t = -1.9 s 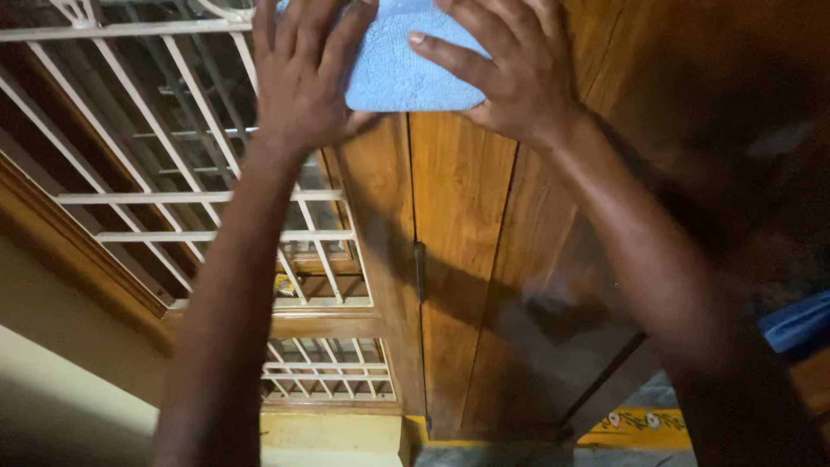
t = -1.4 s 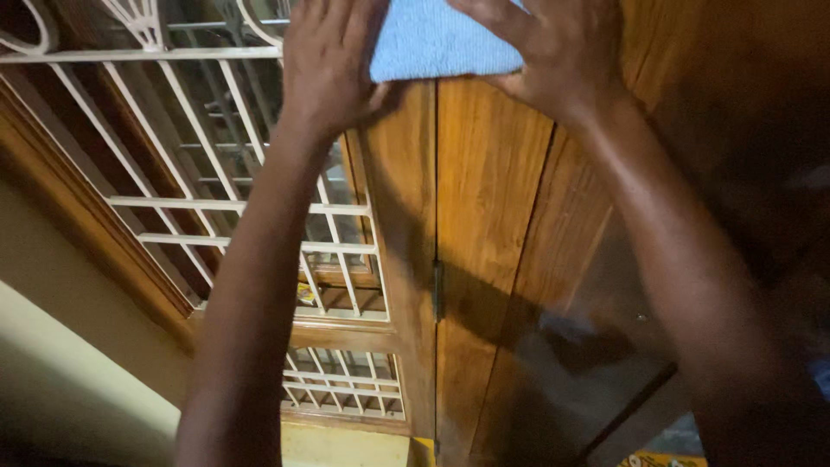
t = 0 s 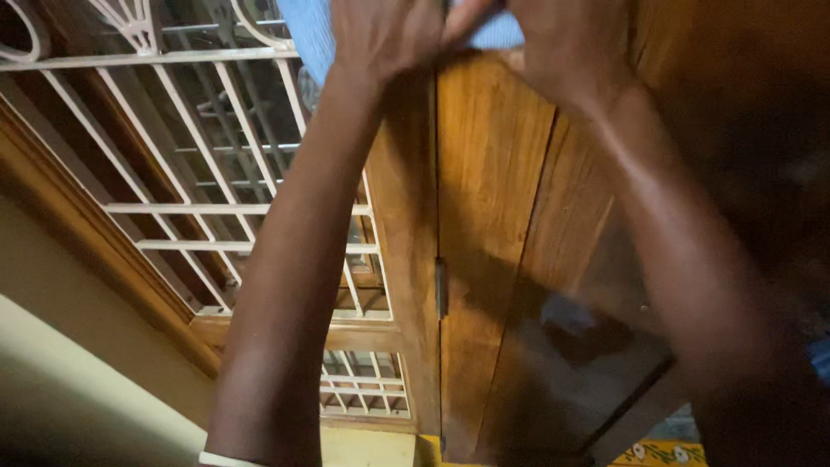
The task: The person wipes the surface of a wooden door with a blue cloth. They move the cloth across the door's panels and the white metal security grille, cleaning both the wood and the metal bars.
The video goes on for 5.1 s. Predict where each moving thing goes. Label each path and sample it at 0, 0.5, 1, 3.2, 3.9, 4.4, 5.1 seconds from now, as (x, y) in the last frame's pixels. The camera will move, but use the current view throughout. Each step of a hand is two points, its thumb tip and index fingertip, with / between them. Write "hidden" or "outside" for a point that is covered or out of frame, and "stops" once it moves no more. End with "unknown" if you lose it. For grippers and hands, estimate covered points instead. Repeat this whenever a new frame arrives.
light blue cloth: (421, 10) (448, 30) (478, 52) (481, 89) (496, 181) (476, 186) (387, 191)

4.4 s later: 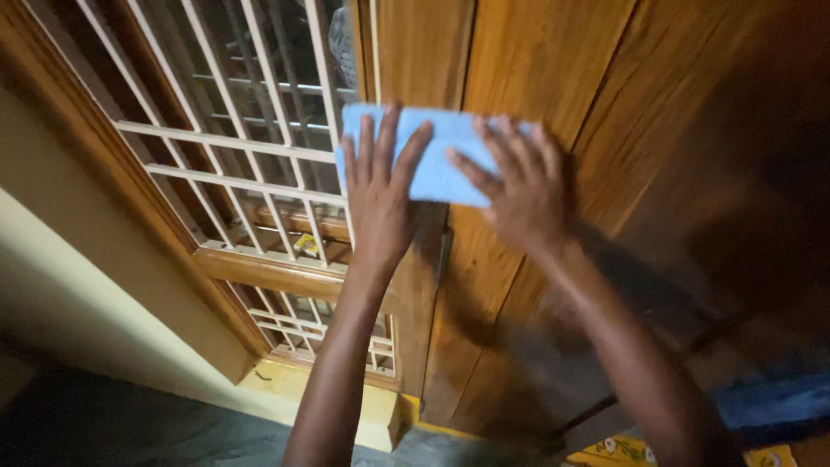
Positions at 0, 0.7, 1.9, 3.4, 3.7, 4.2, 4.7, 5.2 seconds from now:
light blue cloth: (441, 154) (356, 149) (356, 175) (664, 288) (720, 254) (676, 273) (759, 220) (672, 271)
left hand: (420, 188)/(429, 125) (340, 170)/(341, 120) (351, 221)/(334, 153) (622, 305)/(683, 267) (633, 254)/(742, 229) (641, 311)/(670, 252) (683, 235)/(779, 196) (597, 298)/(677, 256)
right hand: (479, 196)/(455, 153) (393, 195)/(374, 167) (382, 194)/(353, 169) (712, 313)/(701, 300) (758, 283)/(766, 263) (741, 301)/(729, 276) (774, 266)/(810, 229) (723, 295)/(706, 269)

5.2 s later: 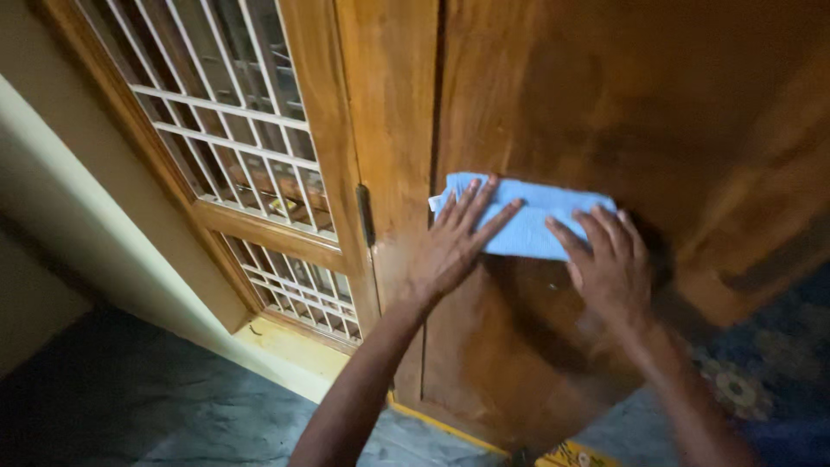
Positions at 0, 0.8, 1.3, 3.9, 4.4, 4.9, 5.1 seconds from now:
light blue cloth: (525, 217) (676, 59) outside outside (808, 60) outside outside
left hand: (466, 235)/(517, 196) (594, 76)/(685, 16) unknown
right hand: (574, 248)/(552, 217) (725, 128)/(736, 47) (769, 18)/outside outside (826, 147)/outside (726, 19)/outside (623, 49)/outside

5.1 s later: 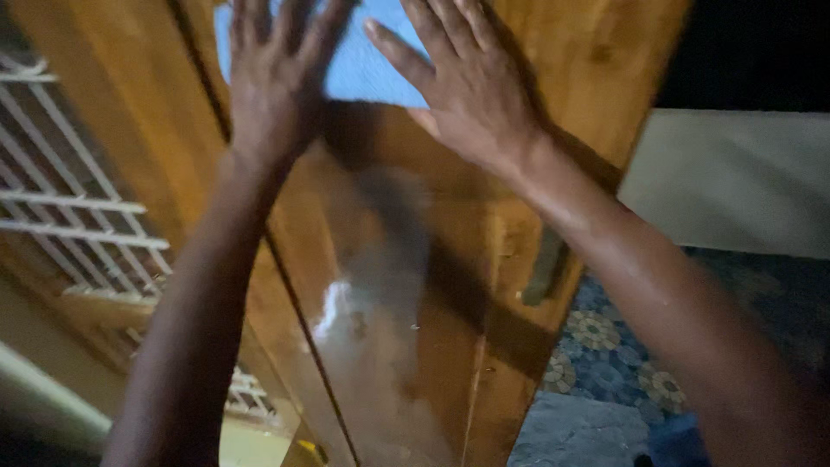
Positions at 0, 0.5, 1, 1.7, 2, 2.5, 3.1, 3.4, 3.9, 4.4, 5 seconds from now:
light blue cloth: (353, 44) (357, 99) (165, 10) (321, 89) (355, 56) (383, 190) (338, 177) (293, 120) (236, 117) (261, 137) (273, 162)
left hand: (330, 66)/outside (324, 115)/(370, 73) unknown
right hand: (409, 111)/(380, 29) (424, 151)/(379, 103) (257, 50)/outside (398, 139)/(328, 77) (421, 99)/(349, 19) (441, 220)/(395, 182) (392, 191)/(350, 155) (359, 145)/(319, 95) (302, 165)/(237, 102) (314, 177)/(259, 127) (328, 189)/(279, 153)

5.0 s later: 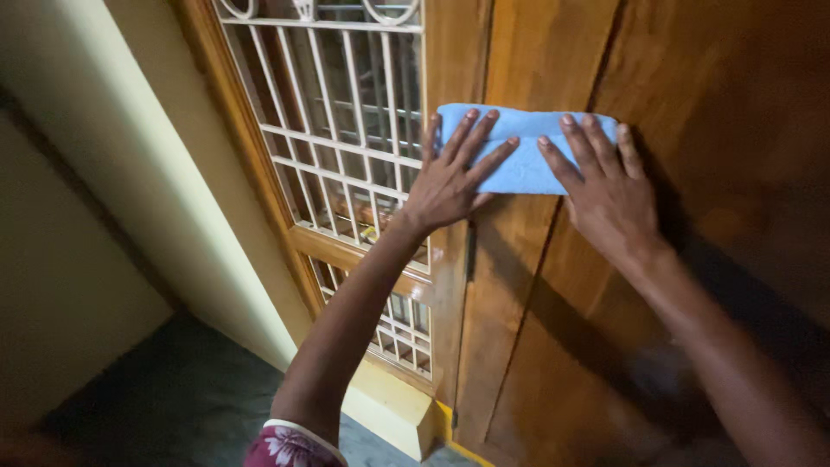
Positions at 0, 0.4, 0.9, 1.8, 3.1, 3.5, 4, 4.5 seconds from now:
light blue cloth: (525, 149) (557, 128) (808, 53) (649, 91) outside (532, 85) (500, 129) (491, 142)
left hand: (500, 201)/(516, 142) (508, 179)/(546, 111) (746, 115)/outside (584, 100)/(675, 70) (513, 68)/outside (500, 135)/(497, 64) (506, 174)/(524, 95) (450, 189)/(469, 120)
right hand: (570, 185)/(543, 141) (616, 158)/(577, 109) outside (721, 136)/(702, 75) (550, 67)/outside (542, 136)/(509, 86) (539, 171)/(509, 133) (503, 179)/(480, 140)

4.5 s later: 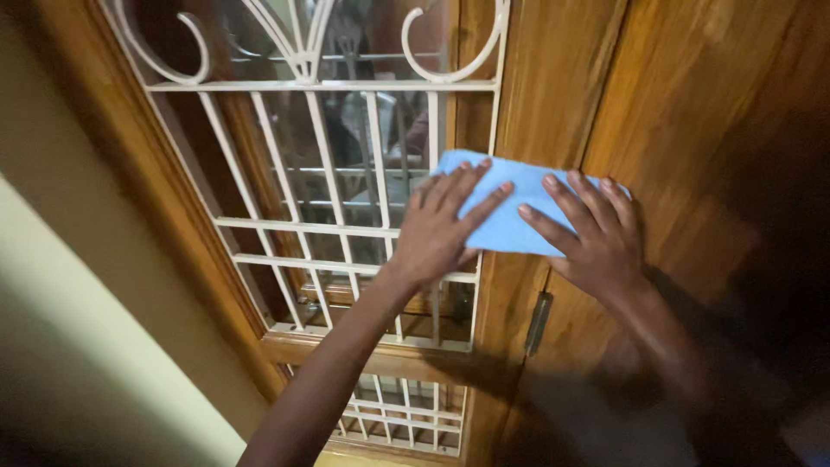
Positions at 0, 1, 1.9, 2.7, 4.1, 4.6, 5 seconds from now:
light blue cloth: (525, 205) (529, 200) (791, 157) (814, 77) (557, 89) (559, 164) (558, 218)
left hand: (478, 258)/(507, 187) (525, 255)/(540, 187) (758, 230)/outside (771, 136)/(827, 27) (503, 135)/(531, 53) (529, 222)/(534, 147) (521, 260)/(546, 205)
right hand: (538, 238)/(521, 207) (562, 245)/(556, 197) (813, 218)/outside (816, 119)/outside (596, 126)/(606, 67) (576, 198)/(582, 161) (594, 251)/(581, 214)

